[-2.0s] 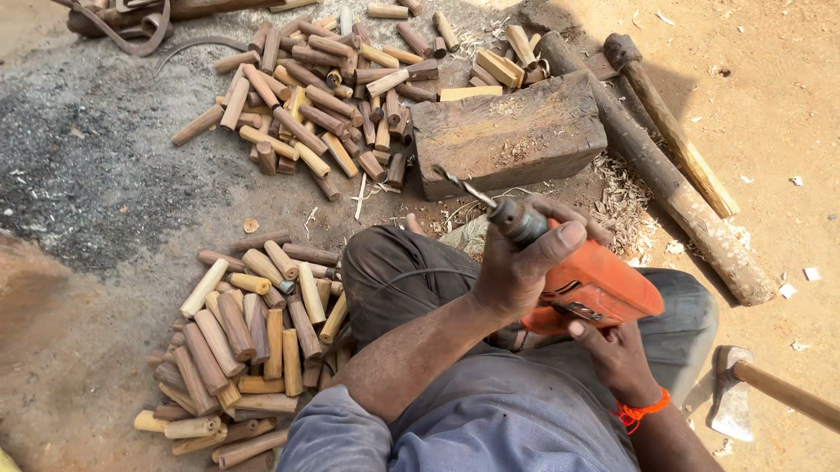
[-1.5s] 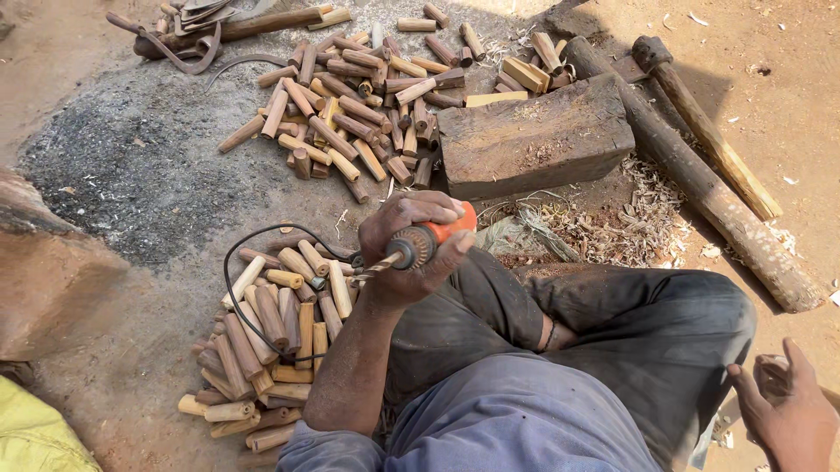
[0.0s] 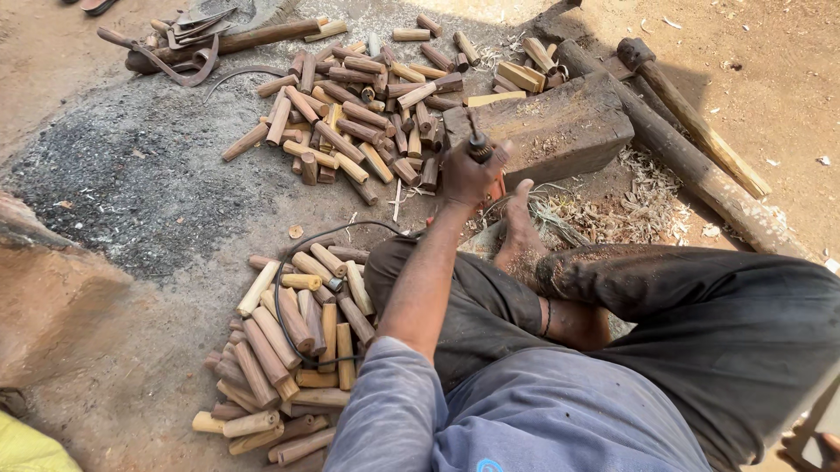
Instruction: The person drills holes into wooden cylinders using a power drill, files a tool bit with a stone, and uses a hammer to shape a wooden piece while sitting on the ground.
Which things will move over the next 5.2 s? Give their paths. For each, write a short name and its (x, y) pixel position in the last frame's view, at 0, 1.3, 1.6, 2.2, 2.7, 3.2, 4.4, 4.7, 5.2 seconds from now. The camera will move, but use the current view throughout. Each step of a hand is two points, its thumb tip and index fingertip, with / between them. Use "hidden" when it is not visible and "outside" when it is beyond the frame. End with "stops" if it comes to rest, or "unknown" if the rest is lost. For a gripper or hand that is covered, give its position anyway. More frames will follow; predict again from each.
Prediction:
orange power drill: (487, 177) (480, 229) (490, 228) (490, 234) (489, 232) (507, 217) (501, 226) (497, 235) (492, 228)
gray sharpening stone: hidden (678, 285) (680, 275) (680, 241) (701, 235) (678, 216) (665, 231) (671, 233) (663, 226)
left hand: (510, 147)/(497, 155) (495, 206)/(477, 213) (504, 224)/(478, 215) (505, 226)/(483, 220) (505, 226)/(476, 216) (504, 201)/(478, 199) (509, 201)/(487, 209) (500, 202)/(483, 206) (497, 202)/(479, 204)
right hand: (797, 380)/(806, 362) (689, 307)/(669, 287) (687, 295)/(670, 277) (688, 262)/(663, 239) (704, 258)/(679, 233) (681, 242)/(661, 226) (675, 251)/(651, 234) (678, 256)/(655, 237) (674, 248)/(652, 232)

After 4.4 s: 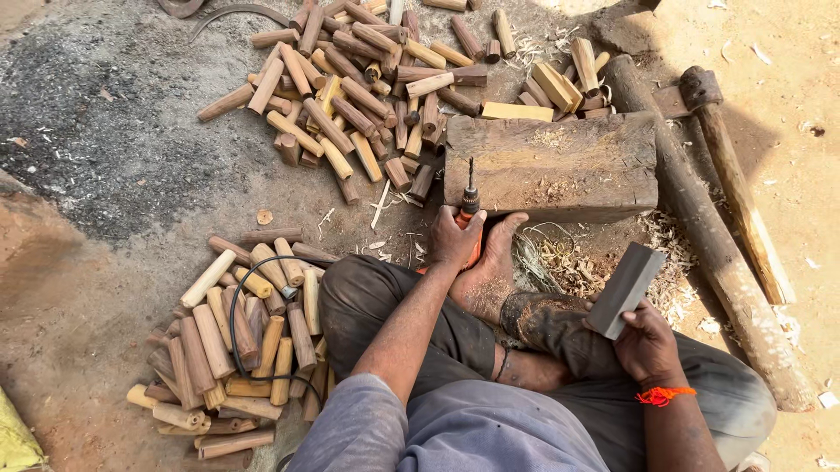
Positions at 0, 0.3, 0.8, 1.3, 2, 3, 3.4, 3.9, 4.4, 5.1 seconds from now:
orange power drill: (469, 236) (463, 243) (460, 234) (460, 237) (463, 239) (460, 232) (463, 244) (464, 247) (457, 254) (458, 258)
gray sharpening stone: (626, 290) (630, 294) (626, 284) (632, 283) (633, 286) (627, 285) (633, 283) (634, 284) (631, 291) (614, 276)
left hand: (483, 213)/(459, 214) (474, 210)/(457, 208) (471, 209)/(454, 204) (472, 208)/(458, 207) (473, 204)/(456, 209) (470, 200)/(458, 203) (471, 204)/(458, 203) (474, 206)/(456, 203) (466, 208)/(435, 180) (469, 213)/(438, 191)
right hand: (628, 313)/(611, 288) (629, 319)/(615, 291) (629, 310)/(614, 285) (632, 315)/(618, 287) (631, 311)/(619, 285) (627, 315)/(613, 288) (635, 316)/(619, 291) (636, 313)/(621, 289) (631, 314)/(617, 291) (625, 284)/(607, 277)

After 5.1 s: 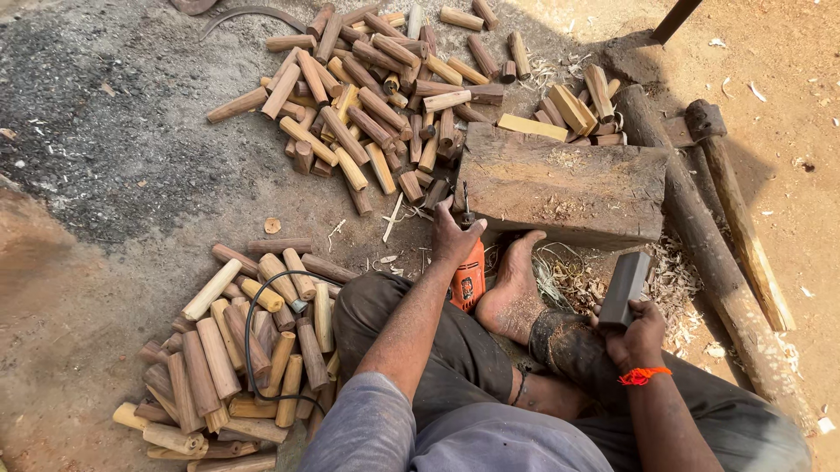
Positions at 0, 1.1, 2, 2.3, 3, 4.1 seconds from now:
orange power drill: (469, 266) (472, 273) (477, 266) (474, 285) (474, 272) (467, 281)
gray sharpening stone: (625, 290) (633, 291) (544, 203) (520, 206) (523, 211) (479, 203)
left hand: (482, 221)/(450, 196) (482, 233)/(463, 234) (485, 238)/(470, 241) (491, 251)/(483, 256) (485, 238)/(473, 247) (482, 253)/(458, 260)
right hand: (637, 299)/(617, 290) (637, 299)/(616, 291) (531, 234)/(553, 208) (520, 230)/(537, 193) (522, 232)/(536, 199) (486, 227)/(486, 197)

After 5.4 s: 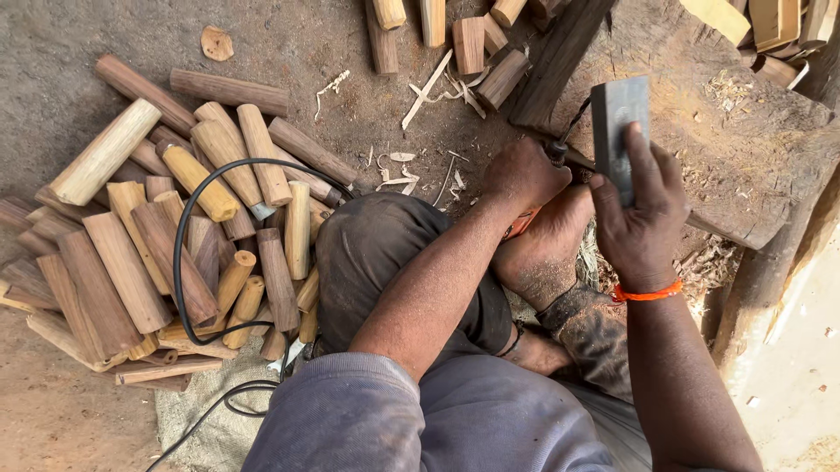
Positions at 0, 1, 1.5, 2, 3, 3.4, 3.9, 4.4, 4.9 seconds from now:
orange power drill: (533, 203) (533, 216) (536, 213) (536, 211) (531, 226) (509, 217) (509, 210) (518, 203) (502, 236)
gray sharpening stone: (621, 135) (613, 75) (606, 53) (669, 41) (609, 70) (656, 48) (609, 35) (700, 183) (584, 107)
left hand: (558, 179)/(543, 176) (571, 168)/(553, 175) (567, 174)/(554, 179) (563, 172)/(548, 178) (579, 178)/(550, 179) (555, 165)/(542, 157) (557, 180)/(521, 164) (541, 197)/(511, 185) (547, 194)/(515, 188)
right hand: (602, 176)/(633, 138) (584, 127)/(614, 83) (588, 112)/(615, 56) (635, 90)/(679, 38) (579, 132)/(614, 79) (615, 120)/(670, 53) (577, 96)/(624, 35) (660, 211)/(715, 168) (549, 149)/(578, 95)

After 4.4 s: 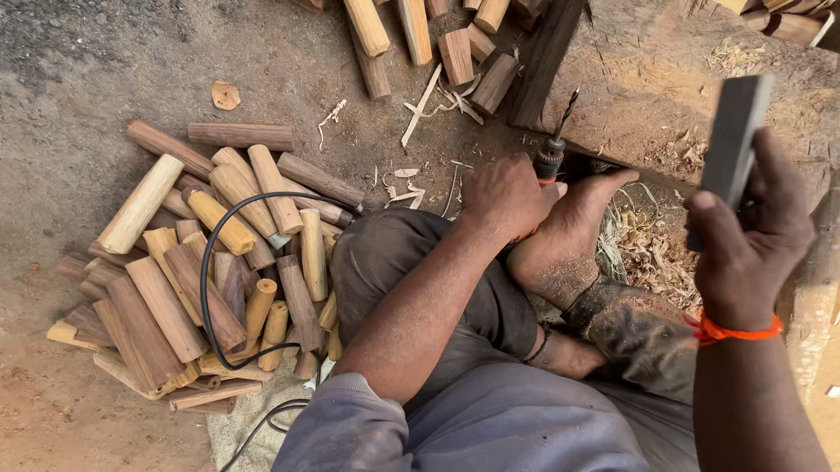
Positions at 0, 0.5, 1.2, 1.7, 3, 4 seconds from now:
orange power drill: (538, 194) (527, 229) (523, 206) (546, 207) (537, 195) (538, 204)
gray sharpening stone: (731, 152) (592, 88) (612, 104) (613, 54) (582, 15) (651, 191)
left hand: (561, 186)/(529, 177) (569, 182)/(536, 179) (568, 157)/(535, 149) (576, 162)/(555, 156) (583, 150)/(550, 156) (580, 170)/(548, 158)
right hand: (688, 187)/(747, 133) (561, 136)/(584, 77) (589, 141)/(625, 78) (578, 115)/(609, 48) (565, 82)/(586, 11) (624, 219)/(663, 176)

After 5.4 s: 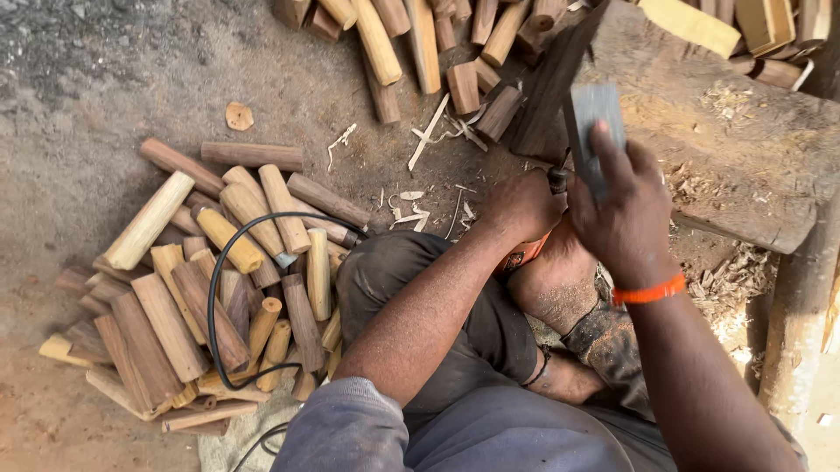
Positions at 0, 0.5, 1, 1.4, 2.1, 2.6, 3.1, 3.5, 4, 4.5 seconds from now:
gray sharpening stone: (597, 139) (580, 74) (588, 74) (683, 251) (656, 189) (601, 144) (592, 139) (593, 149) (590, 104) (571, 58)
left hand: (567, 198)/(541, 195) (565, 200)/(540, 195) (563, 203)/(538, 198) (566, 190)/(542, 173) (584, 194)/(537, 166) (573, 190)/(545, 173) (569, 190)/(544, 172) (566, 192)/(544, 174) (568, 189)/(545, 176) (572, 188)/(542, 185)
right hand: (571, 168)/(595, 112) (562, 134)/(585, 76) (574, 123)/(607, 66) (676, 270)/(708, 218) (637, 229)/(681, 174) (583, 178)/(607, 127) (564, 159)/(581, 103) (568, 166)/(588, 115) (565, 150)/(584, 96) (560, 119)/(583, 59)

